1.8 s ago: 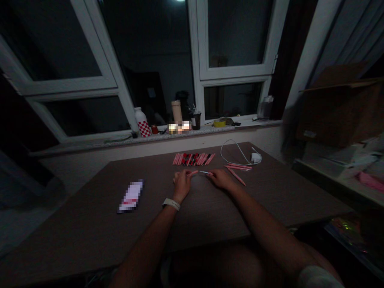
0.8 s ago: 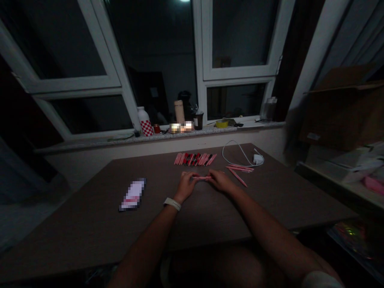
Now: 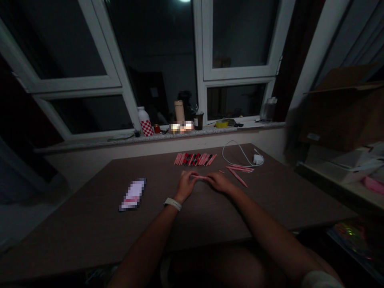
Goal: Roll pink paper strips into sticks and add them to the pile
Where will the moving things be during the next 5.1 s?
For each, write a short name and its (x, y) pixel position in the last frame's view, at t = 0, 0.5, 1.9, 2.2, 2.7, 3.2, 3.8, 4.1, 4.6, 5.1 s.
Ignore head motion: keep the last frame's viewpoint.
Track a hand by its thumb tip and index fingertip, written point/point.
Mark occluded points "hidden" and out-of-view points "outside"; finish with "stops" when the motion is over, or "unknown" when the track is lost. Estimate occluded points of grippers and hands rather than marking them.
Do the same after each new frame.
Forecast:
pink pen-like stick: (201, 177) (202, 177) (202, 177) (203, 177) (203, 177) (203, 179) (203, 179) (203, 177) (207, 172) (208, 171)
right hand: (205, 178)/(203, 180) (204, 178)/(203, 181) (204, 179)/(205, 180) (204, 180)/(206, 178) (204, 179)/(205, 180) (204, 179)/(206, 185) (204, 180)/(205, 184) (204, 176)/(207, 184) (216, 162)/(206, 170) (218, 161)/(210, 168)

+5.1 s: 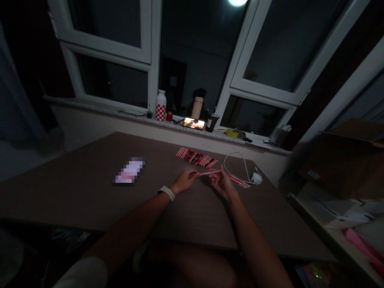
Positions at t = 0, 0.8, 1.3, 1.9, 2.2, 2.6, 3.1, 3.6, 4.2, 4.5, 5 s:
pink pen-like stick: (209, 173) (208, 173) (213, 168) (214, 163) stops
pink pen-like stick: (234, 189) (234, 189) (234, 189) (234, 189) (233, 187) (231, 183) (229, 176) (206, 175) stops
left hand: (199, 174)/(200, 175) (203, 178)/(202, 181) (199, 177)/(199, 169) (198, 179)/(199, 172) (198, 179)/(199, 172) (198, 179)/(199, 173) (198, 179)/(199, 176) (197, 179)/(194, 181) (195, 171)/(196, 179) (192, 167)/(196, 172) (191, 168)/(196, 173)
right hand: (221, 166)/(212, 170) (207, 172)/(206, 178) (209, 166)/(207, 173) (209, 163)/(210, 168) (215, 165)/(216, 167) (233, 184)/(236, 186) (230, 180)/(233, 186) (204, 176)/(203, 178) stops

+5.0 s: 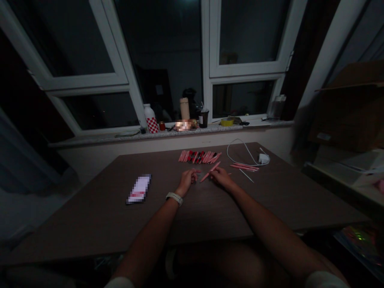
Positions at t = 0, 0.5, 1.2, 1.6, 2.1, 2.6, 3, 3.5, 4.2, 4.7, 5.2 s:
left hand: (194, 169)/(201, 172) (196, 171)/(200, 176) (204, 175)/(203, 176) (203, 174)/(204, 179) (202, 172)/(204, 180) (206, 176)/(205, 181) (203, 172)/(204, 176) (204, 174)/(203, 175) (203, 175)/(200, 170) (203, 174)/(202, 170) (203, 173)/(204, 178)
right hand: (210, 172)/(210, 174) (209, 172)/(210, 174) (211, 166)/(212, 168) stops

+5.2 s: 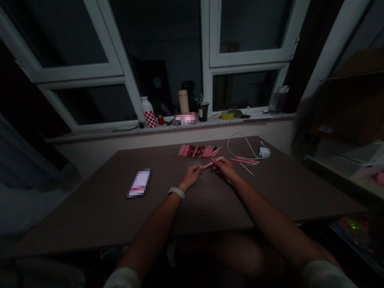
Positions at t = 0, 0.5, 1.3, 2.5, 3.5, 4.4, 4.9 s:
pink pen-like stick: (212, 163) (212, 163) (222, 160) (225, 160) (227, 159) (224, 161) (223, 160)
thin white rod: hidden hidden (208, 164) (212, 166) (213, 165) (211, 168) (209, 173)
right hand: (212, 160)/(212, 161) (212, 160)/(212, 161) (218, 157)/(222, 158) (221, 156)/(225, 158) (223, 155)/(226, 158) (219, 157)/(222, 160) (219, 158)/(221, 160)

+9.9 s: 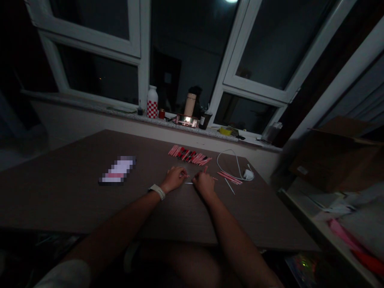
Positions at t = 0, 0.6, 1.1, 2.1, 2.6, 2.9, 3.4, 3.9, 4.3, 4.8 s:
right hand: (195, 179)/(197, 179) (195, 174)/(195, 173) (196, 170)/(196, 170) (195, 170)/(193, 170) (196, 170)/(194, 171) (196, 170)/(194, 171) (193, 172)/(191, 172) (194, 170)/(191, 176) (204, 165)/(206, 168) (199, 173)/(202, 174)

